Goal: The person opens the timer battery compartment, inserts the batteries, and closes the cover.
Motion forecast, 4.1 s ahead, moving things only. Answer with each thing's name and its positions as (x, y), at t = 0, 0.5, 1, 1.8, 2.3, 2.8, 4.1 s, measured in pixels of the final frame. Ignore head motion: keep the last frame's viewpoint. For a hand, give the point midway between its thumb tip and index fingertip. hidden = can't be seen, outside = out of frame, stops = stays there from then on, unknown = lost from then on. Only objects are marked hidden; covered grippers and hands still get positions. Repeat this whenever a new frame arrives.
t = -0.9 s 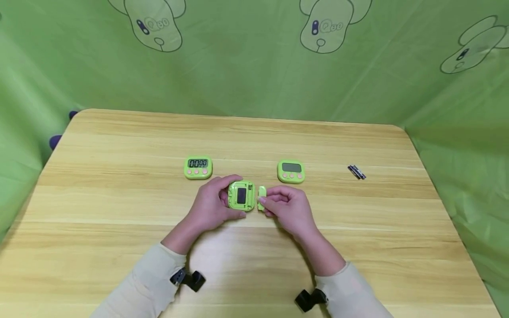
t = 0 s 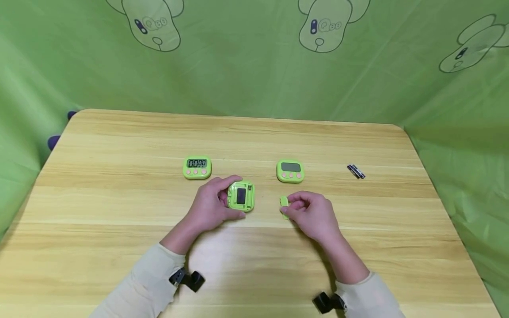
right hand: (296, 205) (302, 204) (330, 197) (367, 175) (366, 176) (368, 176) (355, 179)

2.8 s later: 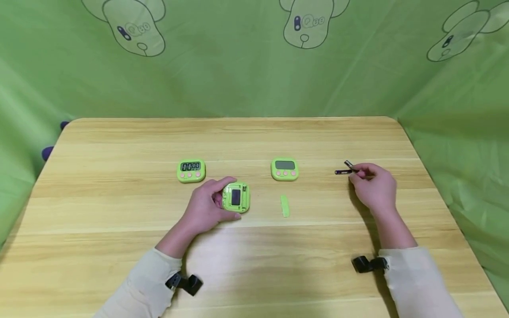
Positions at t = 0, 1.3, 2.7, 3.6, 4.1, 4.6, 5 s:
black AAA battery: (344, 171) (340, 173) (295, 187) (256, 195) (246, 196) (242, 195) (242, 195)
right hand: (362, 170) (349, 174) (308, 191) (268, 197) (259, 198) stops

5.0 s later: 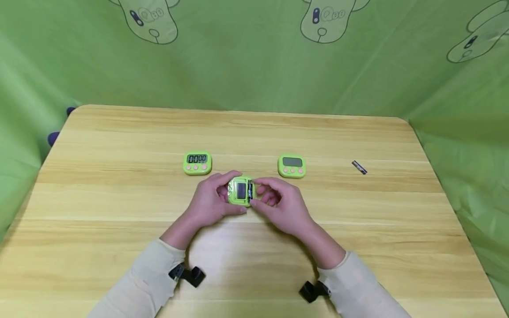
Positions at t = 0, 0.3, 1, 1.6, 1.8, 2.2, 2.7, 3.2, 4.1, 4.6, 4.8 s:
green battery cover: hidden hidden hidden hidden hidden hidden (290, 201) (290, 199) (289, 202) (275, 200) (268, 202)
right hand: (265, 193) (264, 191) (261, 189) (261, 188) (262, 189) (282, 193) (303, 197) (301, 199) (301, 204) (289, 203) (283, 203)

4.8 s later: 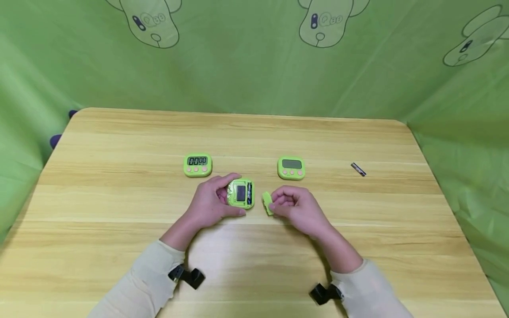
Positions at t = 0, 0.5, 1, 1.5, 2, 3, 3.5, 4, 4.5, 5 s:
green battery cover: (268, 203) (258, 198) (254, 195) (252, 194) (251, 194) (250, 196) (250, 196) (248, 191) hidden hidden
right hand: (282, 204) (272, 198) (268, 197) (267, 197) (266, 197) (265, 192) (264, 193) (262, 196) (268, 191) (268, 180)

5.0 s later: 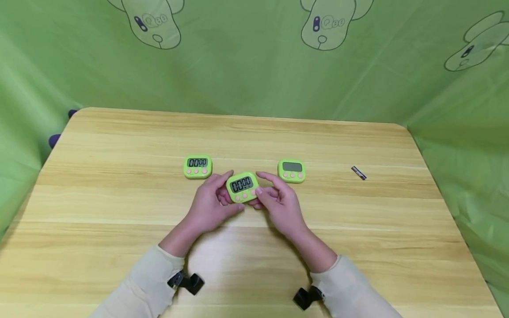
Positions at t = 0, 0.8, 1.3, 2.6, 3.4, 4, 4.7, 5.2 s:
green digital timer: (243, 187) (244, 173) (243, 167) stops
green digital timer: (292, 170) (292, 170) (292, 170) (292, 170) (292, 170) (292, 171) (287, 176) (271, 187)
left hand: (250, 189) (249, 176) (249, 171) (265, 180) (296, 173) (295, 173) (294, 173) (281, 186)
right hand: (268, 182) (266, 178) (266, 173) (303, 180) (314, 173) (313, 174) (308, 184) (294, 193)

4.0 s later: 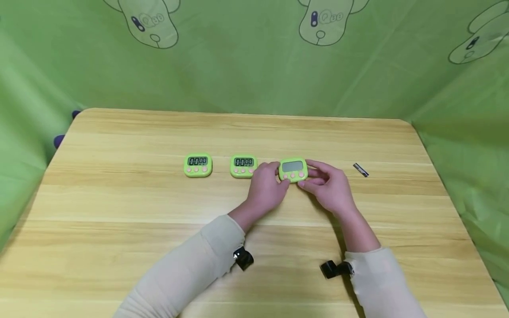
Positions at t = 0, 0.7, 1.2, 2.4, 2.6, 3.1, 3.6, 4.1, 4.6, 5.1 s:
green digital timer: (293, 170) (287, 174) (270, 186) (270, 196) stops
left hand: (296, 171) (294, 171) (281, 184) (282, 198) stops
right hand: (314, 172) (308, 182) (294, 191) (289, 194) (289, 194) (290, 195) (288, 191) (289, 196) stops

